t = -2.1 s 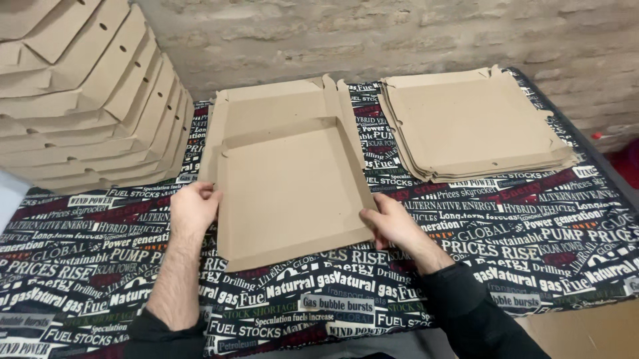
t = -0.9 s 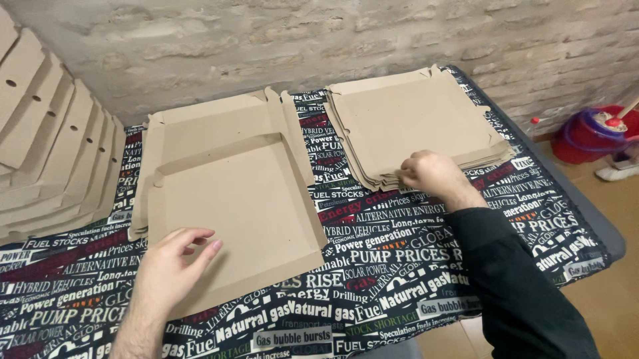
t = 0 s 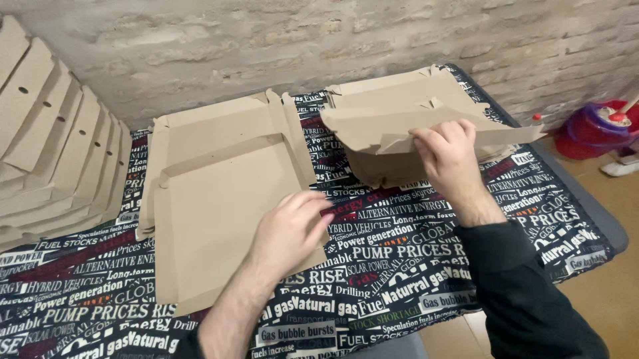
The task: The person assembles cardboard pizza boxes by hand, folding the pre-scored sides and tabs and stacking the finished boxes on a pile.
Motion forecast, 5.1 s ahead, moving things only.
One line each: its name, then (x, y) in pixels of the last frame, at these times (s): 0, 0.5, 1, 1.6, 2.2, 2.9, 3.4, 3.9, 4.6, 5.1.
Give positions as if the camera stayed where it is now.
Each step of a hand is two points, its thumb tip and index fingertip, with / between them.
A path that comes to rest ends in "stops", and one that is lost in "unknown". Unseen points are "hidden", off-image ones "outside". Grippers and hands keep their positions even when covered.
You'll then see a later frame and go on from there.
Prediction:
cardboard pizza box lid: (419, 128) (432, 147) (429, 148) (426, 155) (333, 190) (352, 151) (355, 150) (357, 153) (327, 190) (357, 157)
left hand: (329, 215)/(331, 202) (366, 174)/(366, 171) (362, 176)/(361, 176) (367, 191)/(358, 174) (218, 230)/(206, 225) (325, 244)/(318, 233) (323, 234)/(321, 230) (334, 233)/(327, 220) (219, 231)/(221, 226) (350, 247)/(343, 235)
right hand: (415, 140)/(413, 135) (403, 171)/(405, 165) (398, 172)/(400, 168) (378, 226)/(380, 223) (430, 171)/(397, 180) (396, 180)/(389, 172) (396, 181)/(394, 178) (393, 181)/(391, 175) (411, 173)/(380, 171) (409, 167)/(400, 162)

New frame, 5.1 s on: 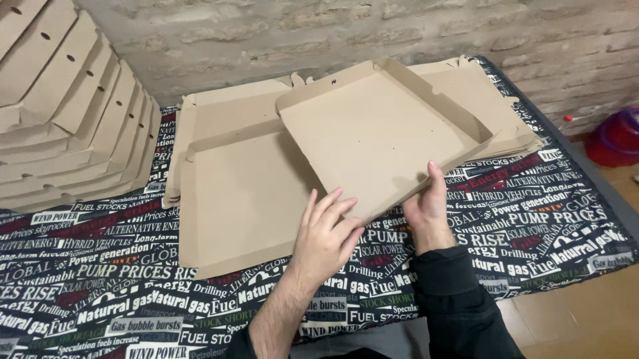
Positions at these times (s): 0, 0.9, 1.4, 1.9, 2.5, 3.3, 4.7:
cardboard pizza box lid: (381, 140) (385, 137) (388, 134) (356, 158) (395, 139) (397, 123) (338, 144)
left hand: (367, 231)/(360, 218) (363, 218)/(361, 216) (331, 210)/(328, 205) (251, 197)/(254, 183) (376, 228)/(367, 226) (375, 225)/(371, 225) (284, 200)/(252, 187)
right hand: (431, 157)/(422, 152) (433, 158)/(421, 153) (487, 180)/(430, 143) (438, 157)/(411, 154) (445, 158)/(432, 150) (441, 159)/(434, 152) (407, 164)/(398, 147)

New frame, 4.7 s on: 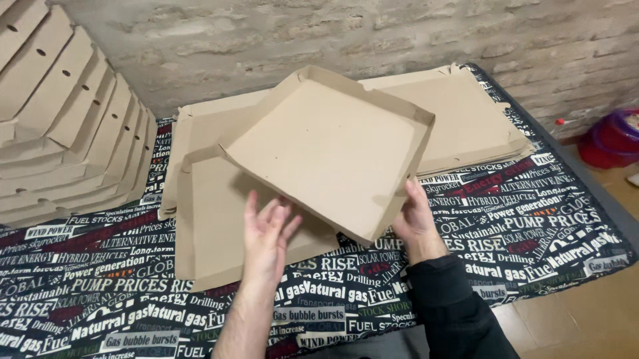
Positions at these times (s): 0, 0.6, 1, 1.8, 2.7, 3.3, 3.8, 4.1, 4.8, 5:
cardboard pizza box base: (240, 211) (240, 211) (240, 211) (239, 201) (248, 196) (248, 205) (229, 247) (235, 255) hidden hidden
cardboard pizza box lid: (332, 152) (309, 170) (318, 188) (396, 71) (283, 86) (217, 148) (240, 185) (247, 185) (252, 189) (253, 188)
left hand: (279, 208)/(247, 195) (237, 214)/(220, 198) (237, 209)/(232, 190) (214, 272)/(172, 242) (218, 270)/(194, 253) (216, 270)/(193, 255) (213, 269)/(194, 255) (211, 267)/(199, 258) (213, 274)/(196, 260) (215, 274)/(180, 239)
right hand: (399, 170)/(391, 153) (440, 160)/(409, 154) (401, 177)/(396, 174) (460, 91)/(459, 82) (317, 99)/(319, 75) (240, 159)/(230, 133) (255, 227)/(236, 203) (262, 237)/(238, 218) (267, 248)/(247, 239) (267, 253)/(245, 240)

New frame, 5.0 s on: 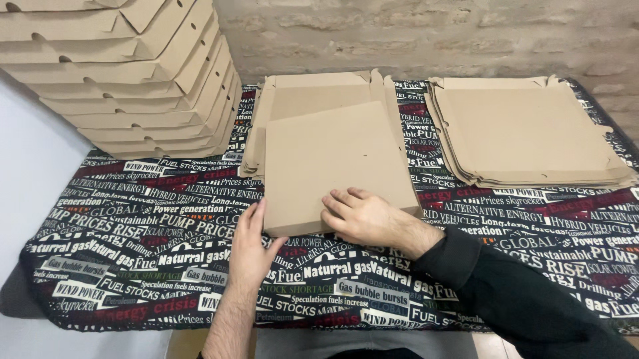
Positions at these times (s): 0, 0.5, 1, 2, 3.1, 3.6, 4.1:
cardboard pizza box lid: (337, 166) (335, 166) (336, 166) (335, 165) (335, 169) (345, 150) (326, 62)
left hand: (285, 239)/(262, 200) (286, 239)/(270, 203) (287, 240)/(272, 203) (287, 240)/(274, 204) (277, 195)/(262, 179) (296, 193)/(300, 186) (264, 115)/(255, 116)
right hand: (338, 231)/(322, 213) (413, 221)/(412, 199) (404, 219)/(412, 211) (412, 196)/(410, 185) (399, 177)/(399, 175) (415, 170)/(408, 173) (415, 178)/(396, 181)

